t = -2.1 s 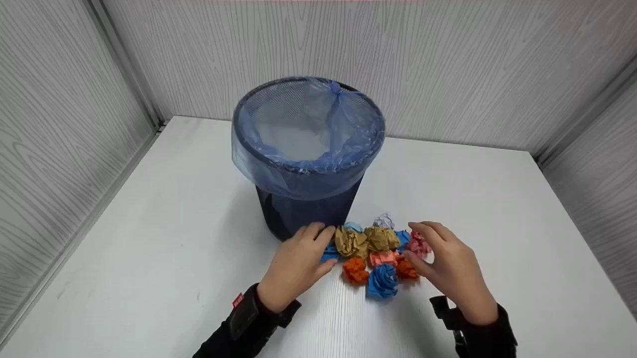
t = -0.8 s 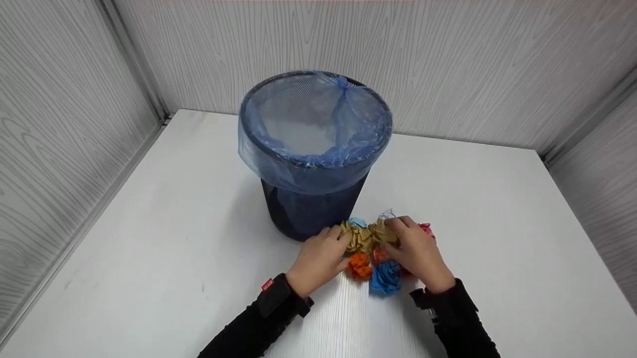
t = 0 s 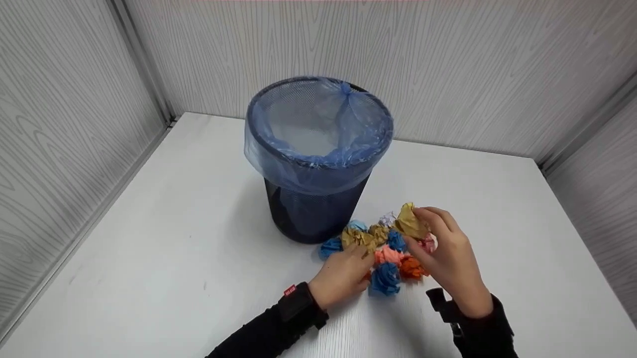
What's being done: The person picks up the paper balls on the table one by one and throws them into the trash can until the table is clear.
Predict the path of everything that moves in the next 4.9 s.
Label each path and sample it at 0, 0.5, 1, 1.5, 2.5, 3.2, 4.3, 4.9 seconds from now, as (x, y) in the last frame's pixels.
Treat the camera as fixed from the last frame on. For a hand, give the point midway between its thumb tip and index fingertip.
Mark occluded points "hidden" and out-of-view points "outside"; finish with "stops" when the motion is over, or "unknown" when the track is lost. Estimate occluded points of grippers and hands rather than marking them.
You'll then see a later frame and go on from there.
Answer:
mustard yellow paper ball: (410, 221) (419, 194) (398, 148) (356, 129) hidden hidden hidden hidden
left hand: (364, 266) (353, 210) (332, 167) (331, 164) (330, 162) (332, 164) (354, 217) (366, 267)
right hand: (405, 221) (414, 194) (394, 147) (350, 126) (352, 130) (363, 152) (359, 157) (358, 158)

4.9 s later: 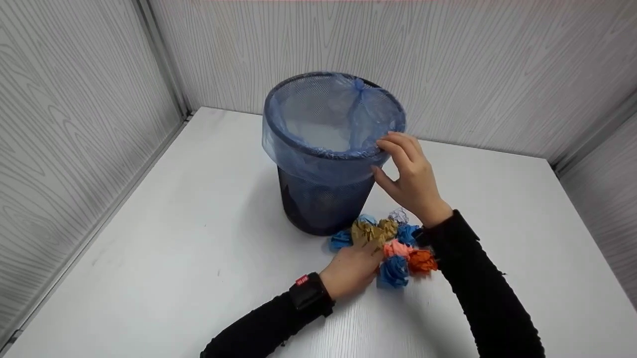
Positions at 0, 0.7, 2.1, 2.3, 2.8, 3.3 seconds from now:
orange paper ball: (371, 266) (374, 272) (346, 147) (339, 130) hidden hidden
left hand: (375, 258) (369, 263) (343, 149) (338, 132) (334, 132) (331, 150)

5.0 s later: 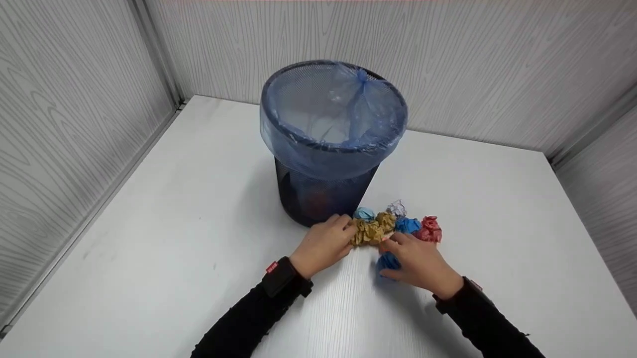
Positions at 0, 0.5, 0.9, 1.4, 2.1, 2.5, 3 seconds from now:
large blue paper ball: (388, 265) (386, 275) (391, 272) (401, 245) (419, 189) (421, 149) (388, 115)
right hand: (377, 258) (374, 270) (379, 271) (387, 243) (409, 184) (411, 144) (378, 106)

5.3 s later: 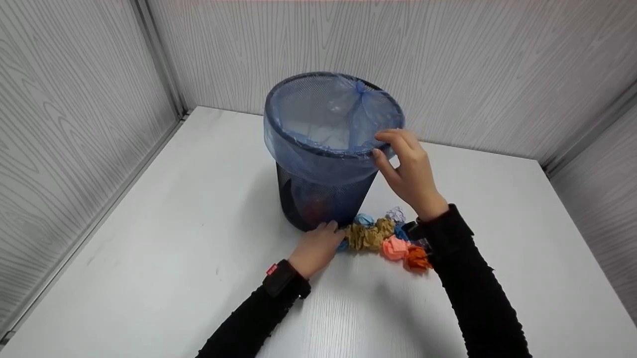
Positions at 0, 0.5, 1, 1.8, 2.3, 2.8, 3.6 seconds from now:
small blue paper ball: (342, 245) (342, 245) (342, 248) (346, 234) (362, 209) (366, 154) (340, 135)
left hand: (336, 234) (336, 235) (336, 239) (340, 226) (353, 211) (357, 160) (336, 117)

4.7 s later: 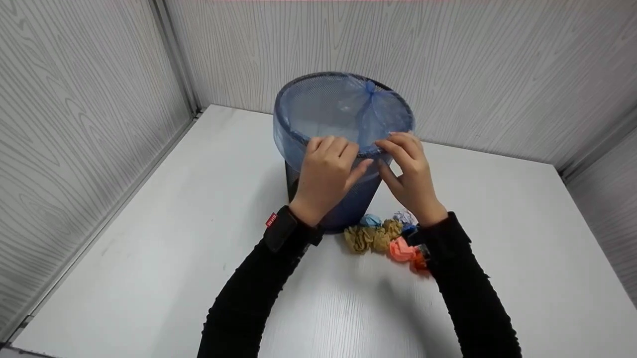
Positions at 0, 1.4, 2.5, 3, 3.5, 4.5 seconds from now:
mustard yellow paper ball: (357, 239) (357, 239) (353, 241) (368, 222) (386, 182) (372, 121)
right hand: (373, 147) (348, 224) (343, 237) (357, 220) (384, 180) (367, 115)

